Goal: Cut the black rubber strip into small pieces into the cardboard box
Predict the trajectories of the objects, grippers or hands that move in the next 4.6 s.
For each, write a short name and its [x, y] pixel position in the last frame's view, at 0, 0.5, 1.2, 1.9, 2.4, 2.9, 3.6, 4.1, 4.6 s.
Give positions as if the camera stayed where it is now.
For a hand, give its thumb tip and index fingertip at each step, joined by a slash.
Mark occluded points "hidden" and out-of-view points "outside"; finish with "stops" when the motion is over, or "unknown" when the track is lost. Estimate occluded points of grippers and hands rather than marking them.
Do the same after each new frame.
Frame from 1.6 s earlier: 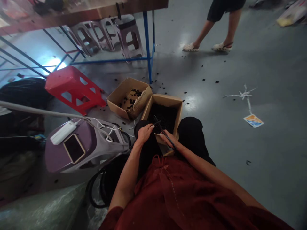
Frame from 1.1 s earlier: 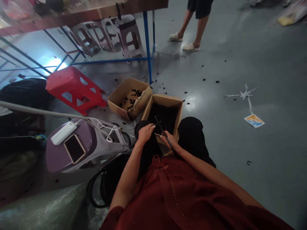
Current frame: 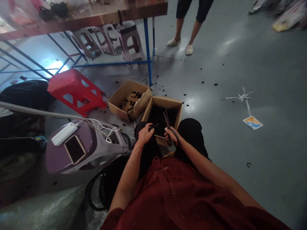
large black-handled scissors: [169, 129] [171, 126] [168, 139] [165, 136] stops
left hand: [153, 129]/[153, 124] [158, 134]/[158, 129] [152, 129]/[153, 126] stops
right hand: [164, 129]/[166, 130] [163, 128]/[166, 123] [164, 145]/[165, 141] [161, 141]/[162, 137] [160, 140]/[161, 137] [160, 139]/[161, 137] [160, 139]/[161, 138] [159, 137]/[161, 137] [161, 137]/[162, 137]

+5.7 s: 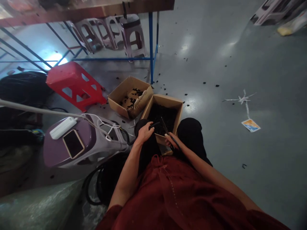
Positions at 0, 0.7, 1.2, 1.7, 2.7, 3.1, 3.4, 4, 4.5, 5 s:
large black-handled scissors: [168, 134] [164, 137] [162, 133] [162, 133] [169, 129] [167, 125] [166, 124] [169, 134] [165, 136] [163, 134]
right hand: [165, 135]/[164, 136] [160, 140]/[161, 139] [158, 136]/[158, 135] [159, 135]/[160, 136] [164, 129]/[165, 132] [160, 127]/[163, 125] [159, 127]/[162, 123] [165, 139]/[166, 136] [160, 140]/[162, 137] [160, 136]/[161, 136]

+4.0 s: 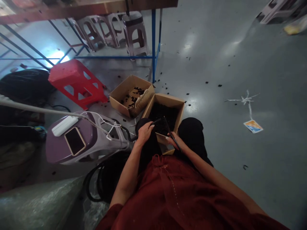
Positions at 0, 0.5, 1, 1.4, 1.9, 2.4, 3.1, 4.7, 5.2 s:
large black-handled scissors: [170, 134] [166, 136] [164, 133] [164, 133] [165, 134] [165, 133] hidden [186, 134] [181, 137]
long black rubber strip: [153, 123] [154, 124] [155, 124] [155, 124] [156, 124] [156, 124] [156, 124] [156, 129] [158, 127]
left hand: [152, 125]/[153, 122] [154, 126]/[155, 123] [154, 126]/[155, 123] [155, 126]/[155, 123] [155, 126]/[155, 124] [155, 126]/[156, 124] [155, 126]/[156, 124] [159, 131]/[159, 127] [159, 129]/[160, 126]

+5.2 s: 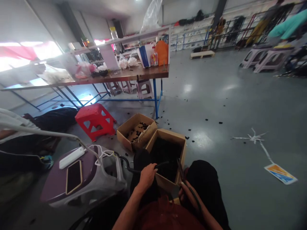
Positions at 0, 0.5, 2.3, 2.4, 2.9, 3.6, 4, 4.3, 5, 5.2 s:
large black-handled scissors: [178, 181] [173, 185] hidden [171, 174] [170, 180] [169, 181] [167, 177] stops

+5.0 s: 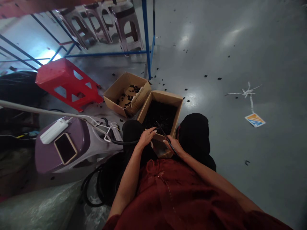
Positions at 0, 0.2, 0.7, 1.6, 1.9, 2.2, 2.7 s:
right hand: [164, 141]/[165, 141] [165, 141]/[165, 141] [165, 139]/[166, 139] [162, 143]/[161, 139] [161, 143]/[160, 139] [160, 142]/[160, 138] [159, 141]/[157, 138]

